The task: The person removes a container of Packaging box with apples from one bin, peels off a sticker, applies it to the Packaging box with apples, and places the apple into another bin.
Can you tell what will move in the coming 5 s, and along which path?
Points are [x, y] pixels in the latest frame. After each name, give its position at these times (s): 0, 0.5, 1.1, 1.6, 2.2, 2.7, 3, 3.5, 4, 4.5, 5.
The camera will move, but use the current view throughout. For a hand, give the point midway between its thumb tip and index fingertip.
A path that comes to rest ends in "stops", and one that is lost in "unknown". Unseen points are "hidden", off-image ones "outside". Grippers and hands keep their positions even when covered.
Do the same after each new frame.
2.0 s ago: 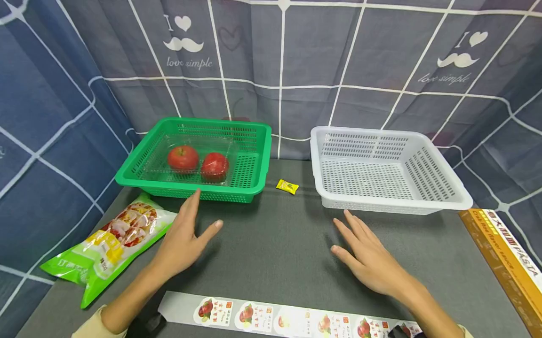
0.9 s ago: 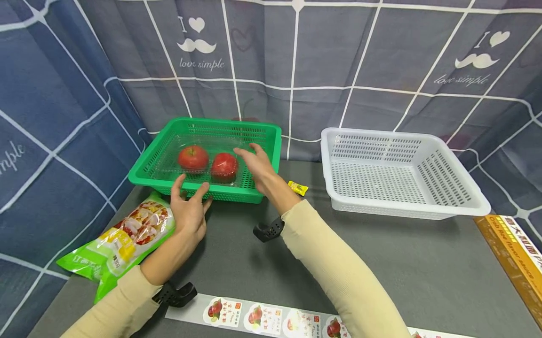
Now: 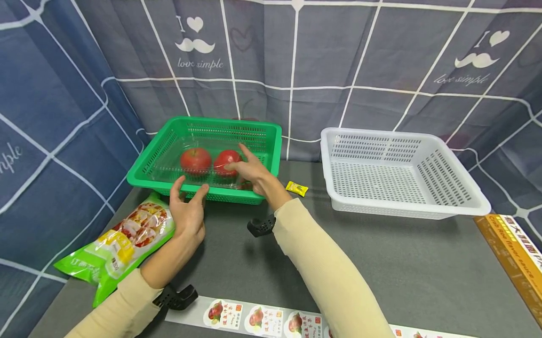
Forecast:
clear plastic box with two red apples: [203, 161] [205, 158] [228, 155] [244, 154] [283, 204] [300, 245] [301, 248] [309, 251] stops
right hand: [229, 154] [230, 151] [253, 143] [280, 145] [338, 203] [355, 243] [353, 248] [355, 250] [352, 249] [350, 248] [356, 252]

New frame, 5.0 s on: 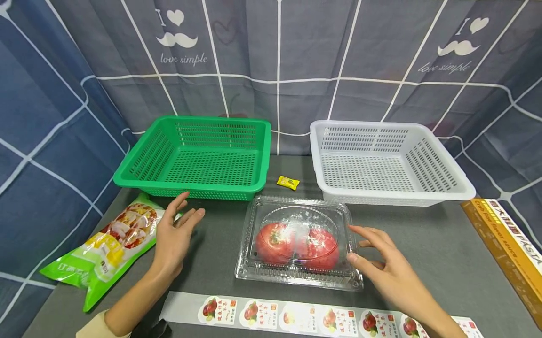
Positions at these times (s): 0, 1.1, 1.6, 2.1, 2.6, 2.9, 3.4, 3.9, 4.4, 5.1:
fruit label sticker: [217, 310] [217, 310] [217, 310] [217, 310] [215, 310] [215, 312] [215, 313] [213, 318] [219, 316] [280, 251]
left hand: [191, 201] [208, 291] [198, 310] [193, 315] [191, 314] [192, 314] [193, 316] [192, 311] [191, 307] [192, 304]
right hand: [347, 243] [233, 318] [208, 318] [207, 319] [204, 315] [207, 315] [210, 318] [213, 318] [222, 317] [286, 246]

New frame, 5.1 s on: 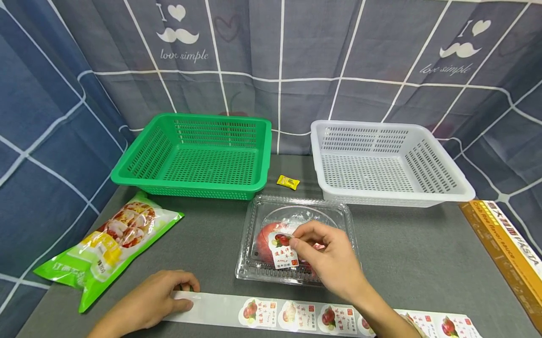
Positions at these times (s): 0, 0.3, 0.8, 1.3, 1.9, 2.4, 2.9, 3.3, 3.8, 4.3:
fruit label sticker: [283, 251] [292, 241] [296, 242] [298, 240] stops
left hand: [193, 304] [191, 305] [197, 292] [229, 247] [248, 239] stops
right hand: [289, 246] [300, 240] [305, 240] [307, 235] [309, 234] [294, 235] [296, 233] [309, 233] [304, 214] [311, 207]

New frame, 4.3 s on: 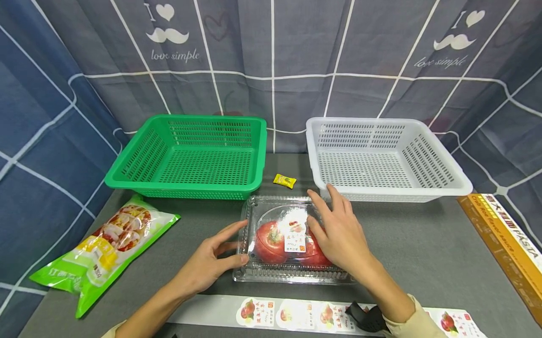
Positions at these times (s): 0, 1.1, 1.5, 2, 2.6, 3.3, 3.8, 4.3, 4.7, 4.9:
clear plastic box with two red apples: [295, 241] [295, 241] [295, 241] [295, 241] [295, 241] [297, 238] [297, 240] [297, 246] [316, 202] [329, 172]
fruit label sticker: [295, 237] [295, 237] [295, 237] [295, 237] [295, 237] [295, 234] [295, 235] [294, 239] [310, 197] [324, 164]
left hand: [246, 241] [247, 241] [246, 241] [246, 240] [245, 233] [248, 238] [248, 243] [240, 243] [253, 209] [272, 177]
right hand: [308, 205] [300, 232] [296, 239] [298, 238] [303, 246] [399, 184] [422, 178] stops

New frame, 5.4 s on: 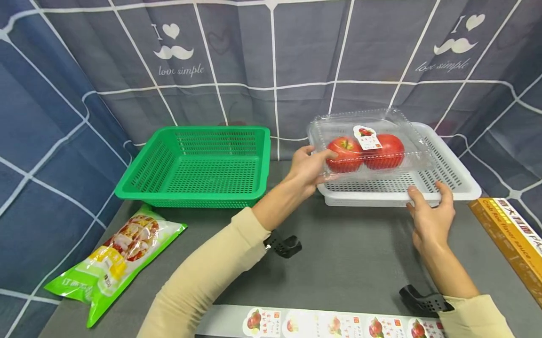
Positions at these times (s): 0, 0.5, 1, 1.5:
clear plastic box with two red apples: [369, 146] [379, 162] stops
fruit label sticker: [367, 137] [384, 154] [378, 157] [381, 158]
left hand: [326, 150] [350, 159] [350, 162] [347, 164]

